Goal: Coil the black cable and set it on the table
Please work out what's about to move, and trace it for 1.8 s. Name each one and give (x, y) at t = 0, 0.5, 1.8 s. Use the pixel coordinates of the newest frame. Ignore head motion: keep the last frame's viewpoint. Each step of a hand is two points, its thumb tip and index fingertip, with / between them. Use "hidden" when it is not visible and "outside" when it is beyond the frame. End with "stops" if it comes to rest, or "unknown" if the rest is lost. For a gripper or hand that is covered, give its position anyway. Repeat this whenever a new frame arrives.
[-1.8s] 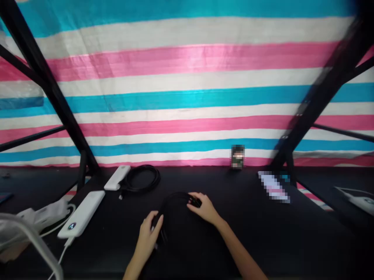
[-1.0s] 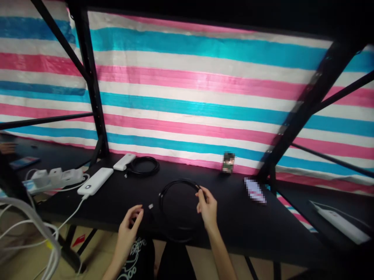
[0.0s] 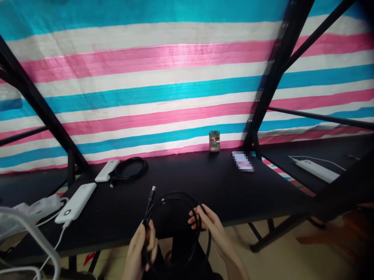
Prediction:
black cable: (173, 229) (167, 226) (153, 234)
left hand: (143, 224)/(153, 223) (104, 233)/(105, 233) (123, 228)/(133, 214)
right hand: (199, 208)/(195, 213) (245, 204)/(239, 200) (181, 206)/(178, 213)

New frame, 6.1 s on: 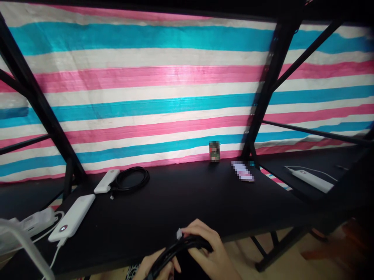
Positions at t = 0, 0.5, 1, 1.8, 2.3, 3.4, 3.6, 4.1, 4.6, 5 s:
black cable: (178, 253) (176, 256) (185, 262) (185, 228) (190, 228) (180, 174) stops
right hand: (189, 244)/(180, 235) (188, 250)/(177, 231) (194, 253)/(188, 250) (201, 221)/(206, 214) (205, 214)/(206, 228) (188, 170)/(189, 174) (188, 169)/(189, 171) (196, 168)/(196, 166) (196, 169)/(195, 169) (196, 172)/(194, 172)

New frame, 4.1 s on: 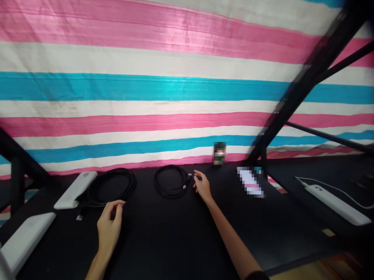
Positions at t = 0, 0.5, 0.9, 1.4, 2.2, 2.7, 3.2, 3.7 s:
left hand: (121, 205)/(124, 203) (120, 205)/(121, 197) (115, 209)/(118, 205) (119, 211)/(122, 206) (125, 210)/(122, 210) (131, 210)/(125, 212) (127, 210)/(124, 208) (127, 210)/(124, 209)
right hand: (195, 176)/(195, 171) (195, 178)/(193, 175) (195, 181)/(193, 179) (196, 182)/(192, 180) (195, 182)/(191, 181) (195, 183)/(191, 182) (194, 183)/(191, 182) (204, 173)/(207, 167)

